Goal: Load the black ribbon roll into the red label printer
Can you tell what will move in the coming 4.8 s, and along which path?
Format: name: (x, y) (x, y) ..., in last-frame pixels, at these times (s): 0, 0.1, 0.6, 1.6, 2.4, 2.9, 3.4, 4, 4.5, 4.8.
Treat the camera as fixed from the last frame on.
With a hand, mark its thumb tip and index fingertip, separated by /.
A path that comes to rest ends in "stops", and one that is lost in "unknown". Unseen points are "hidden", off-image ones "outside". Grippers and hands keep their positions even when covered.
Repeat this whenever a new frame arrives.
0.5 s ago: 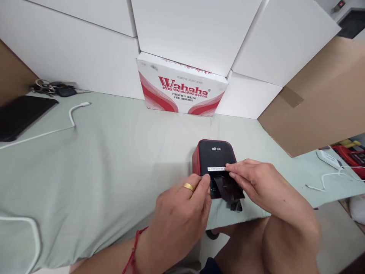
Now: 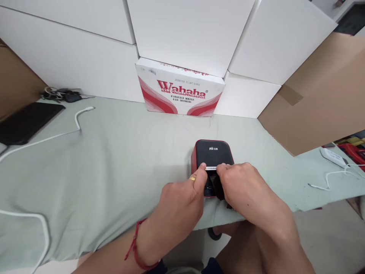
black ribbon roll: (217, 185) (217, 185) (217, 185) (217, 185) (211, 163) (227, 159) (248, 165) (246, 193) stops
black ribbon roll with crinkled tail: (233, 202) (233, 202) (233, 202) (233, 202) (233, 202) (233, 202) (233, 202) (252, 184) (214, 159) (212, 163)
left hand: (192, 186)/(206, 169) (193, 184)/(207, 168) (192, 181)/(205, 178) (181, 180)/(202, 183) (187, 182)/(202, 178) (184, 173)/(177, 181) (186, 179)/(176, 181) (187, 183)/(180, 185) (185, 184)/(181, 186) (190, 190)/(201, 179)
right hand: (229, 188)/(222, 182) (230, 185)/(223, 183) (233, 172)/(226, 179) (236, 170)/(228, 177) (213, 162)/(209, 163) (230, 162)/(223, 154) (245, 162)/(239, 157) (266, 189)/(247, 182) (220, 162)/(209, 156) (218, 163)/(207, 157)

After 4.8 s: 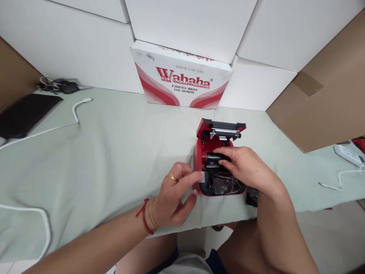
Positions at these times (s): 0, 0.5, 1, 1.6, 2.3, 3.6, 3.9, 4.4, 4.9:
black ribbon roll: (252, 196) (252, 196) (252, 196) (252, 196) (252, 196) (252, 196) (252, 196) (255, 164) (243, 164)
black ribbon roll with crinkled tail: (217, 160) (222, 173) (222, 173) (222, 173) (222, 173) (263, 151) (247, 161) (241, 198) (241, 198)
left hand: (192, 189)/(204, 179) (195, 197)/(215, 191) (188, 185)/(206, 169) (191, 183)/(206, 180) (189, 176)/(207, 180) (190, 161)/(175, 177) (192, 166)/(178, 179) (193, 166)/(179, 180) (190, 168)/(194, 169)
right hand: (223, 161)/(211, 154) (243, 137)/(237, 123) (239, 162)/(228, 161) (239, 164)/(227, 166) (238, 185)/(227, 194) (263, 163)/(251, 153) (248, 162)/(238, 159) (258, 167)/(250, 163) (249, 172)/(230, 160)

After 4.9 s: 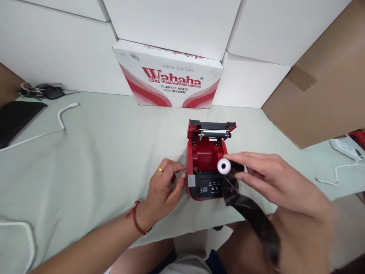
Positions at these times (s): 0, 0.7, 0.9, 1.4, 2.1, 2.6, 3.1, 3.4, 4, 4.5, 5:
black ribbon roll: (232, 167) (206, 160) (218, 186) (218, 186) (218, 186) (218, 186) (218, 186) (207, 161) (207, 161) (207, 161) (207, 149)
left hand: (181, 172)/(185, 172) (186, 202)/(204, 193) (185, 202)/(204, 196) (174, 184)/(180, 163) (179, 183)/(196, 181) (179, 178)/(193, 185) (177, 181)/(194, 180) (178, 185)/(194, 180) (170, 169)/(179, 164) (175, 174)/(185, 176) (176, 174)/(186, 175)
right hand: (240, 174)/(220, 162) (213, 159)/(204, 161) (222, 139)/(212, 135) (229, 160)/(219, 162) (230, 169)/(219, 175) (239, 183)/(223, 177) (223, 161)/(213, 162) (216, 156)/(209, 155) (215, 161)/(206, 158) (215, 159)/(208, 157) (213, 152)/(205, 146)

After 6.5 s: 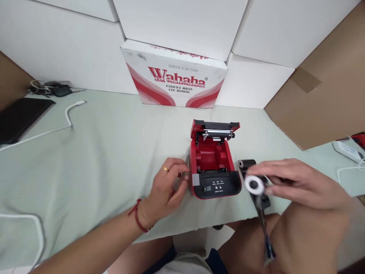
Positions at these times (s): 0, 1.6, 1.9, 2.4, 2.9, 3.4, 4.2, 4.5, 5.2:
black ribbon roll: (247, 164) (247, 164) (247, 164) (247, 164) (247, 164) (247, 164) (247, 164) (242, 163) (209, 157)
black ribbon roll with crinkled tail: (257, 184) (213, 180) (213, 180) (213, 180) (212, 160) (255, 156) (251, 163) (258, 192) (258, 192)
left hand: (182, 177)/(191, 175) (177, 178)/(192, 158) (181, 183)/(199, 181) (178, 180)/(199, 180) (184, 184)/(199, 179) (180, 184)/(197, 174) (182, 182)/(199, 174) (182, 182)/(198, 174) (180, 184)/(197, 170)
right hand: (260, 186)/(242, 177) (230, 174)/(226, 182) (230, 166)/(221, 169) (231, 189)/(219, 198) (213, 159)/(208, 157) (256, 163)/(252, 149) (251, 160)/(244, 157) (251, 168)/(243, 163) (218, 159)/(209, 149)

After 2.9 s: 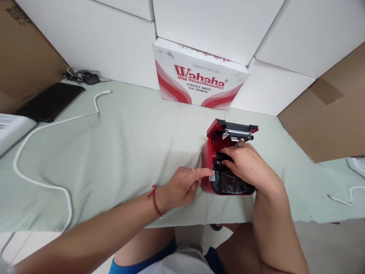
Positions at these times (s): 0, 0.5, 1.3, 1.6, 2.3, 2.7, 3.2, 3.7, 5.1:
black ribbon roll: (255, 194) (255, 194) (255, 194) (253, 166) (224, 156) (221, 160) (223, 165) (223, 165) (224, 160)
black ribbon roll with crinkled tail: (224, 159) (273, 160) (261, 168) (267, 197) stops
left hand: (198, 178)/(213, 175) (194, 178)/(212, 171) (197, 176)/(214, 170) (197, 176)/(213, 171) (194, 178)/(214, 167) (200, 183)/(223, 182) (196, 178)/(210, 162) (193, 171)/(212, 157) (192, 181)/(214, 174)
right hand: (226, 159)/(219, 157) (273, 167)/(269, 153) (262, 164)/(254, 161) (261, 173)/(253, 167) (232, 159)/(223, 148) (227, 161)/(217, 156) (249, 148)/(244, 137) (244, 172)/(232, 170) (230, 159)/(219, 154)

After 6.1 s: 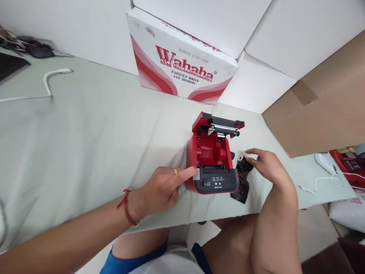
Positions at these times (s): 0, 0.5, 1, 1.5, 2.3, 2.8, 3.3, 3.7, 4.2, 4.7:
black ribbon roll: (246, 161) (243, 197) stops
black ribbon roll with crinkled tail: (232, 156) (262, 170) (220, 153) (212, 157) (222, 180) (222, 180) (222, 180) (222, 180) (211, 156) (244, 162)
left hand: (175, 180)/(198, 173) (175, 181)/(199, 172) (178, 179)/(198, 171) (188, 192)/(210, 189) (182, 189)/(199, 178) (181, 180)/(200, 180) (180, 174)/(197, 179) (181, 180)/(198, 177) (177, 167)/(169, 181) (185, 166)/(169, 180)
right hand: (248, 157)/(244, 153) (264, 174)/(254, 165) (225, 158)/(216, 147) (218, 153)/(208, 149) (228, 164)/(220, 166) (232, 165)/(220, 163) (235, 199)/(213, 203) (219, 153)/(210, 151) (215, 160)/(206, 154) (247, 167)/(239, 160)

